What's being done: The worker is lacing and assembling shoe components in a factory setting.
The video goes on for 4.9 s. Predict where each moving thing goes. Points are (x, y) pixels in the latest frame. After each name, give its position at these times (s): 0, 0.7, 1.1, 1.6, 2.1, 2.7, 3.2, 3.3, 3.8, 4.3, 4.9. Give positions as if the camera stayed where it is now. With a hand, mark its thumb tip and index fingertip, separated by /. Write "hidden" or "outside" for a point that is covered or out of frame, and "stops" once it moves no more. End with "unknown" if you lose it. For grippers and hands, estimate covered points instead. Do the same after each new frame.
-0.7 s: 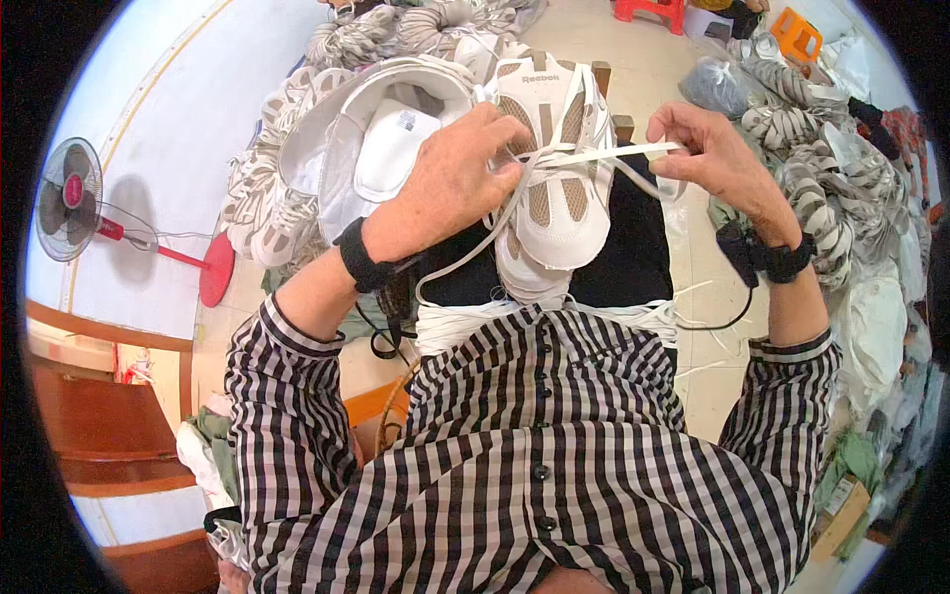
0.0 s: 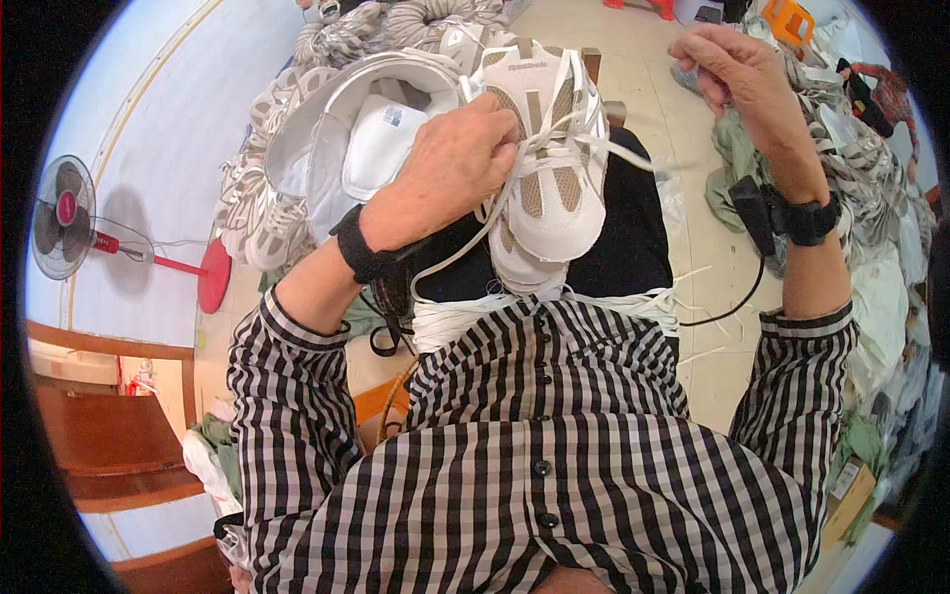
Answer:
white and tan shoe upper: (545, 156) (542, 154) (542, 154) (543, 152) (543, 155) (539, 157) (532, 153) (532, 152) (517, 152) (523, 145) (581, 168)
white shoelace: (557, 143) (544, 151) (555, 147) (564, 142) (556, 137) (533, 137) (509, 139) (500, 139) (455, 141) (469, 146) (554, 160)
left hand: (507, 146)/(504, 140) (508, 140)/(511, 127) (494, 145)/(496, 130) (510, 163)/(511, 152) (489, 126)/(490, 119) (378, 162)/(379, 159) (306, 194)/(311, 184) (283, 209)/(287, 199) (191, 252)/(189, 245) (314, 249)/(313, 218) (526, 120)/(510, 93)
right hand: (695, 38)/(676, 50) (583, 183)/(591, 178) (642, 146)/(646, 125) (670, 130)/(672, 122) (682, 99)/(672, 87) (674, 81)/(664, 87) (645, 82)/(616, 84) (622, 88)/(593, 95) (556, 135)/(562, 132) (551, 47)/(548, 32) (591, 58)/(574, 59)

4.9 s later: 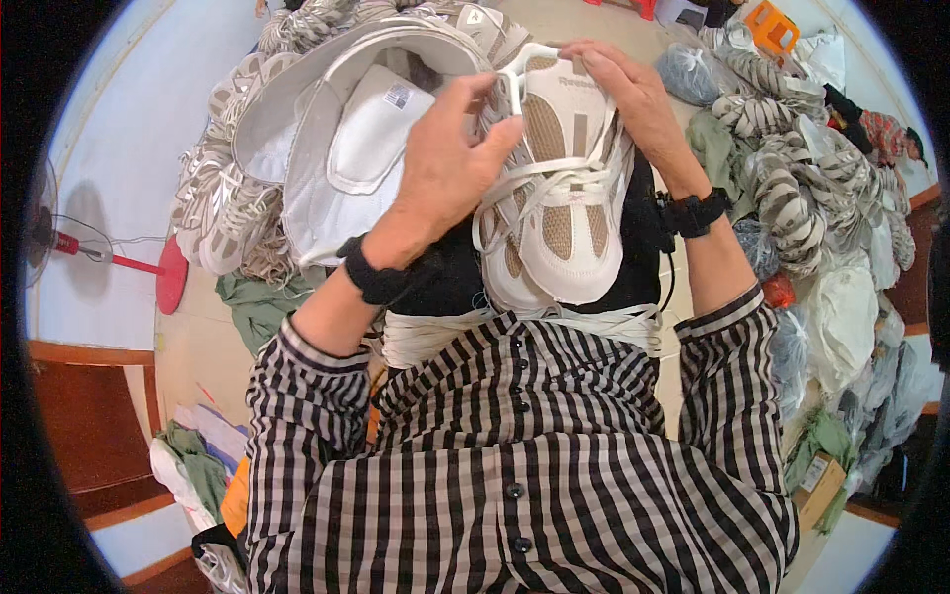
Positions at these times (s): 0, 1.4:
white shoelace: (542, 169) (606, 149)
left hand: (515, 122)/(497, 91) (530, 187)/(537, 166)
right hand: (592, 59)/(570, 57) (854, 155)/(845, 132)

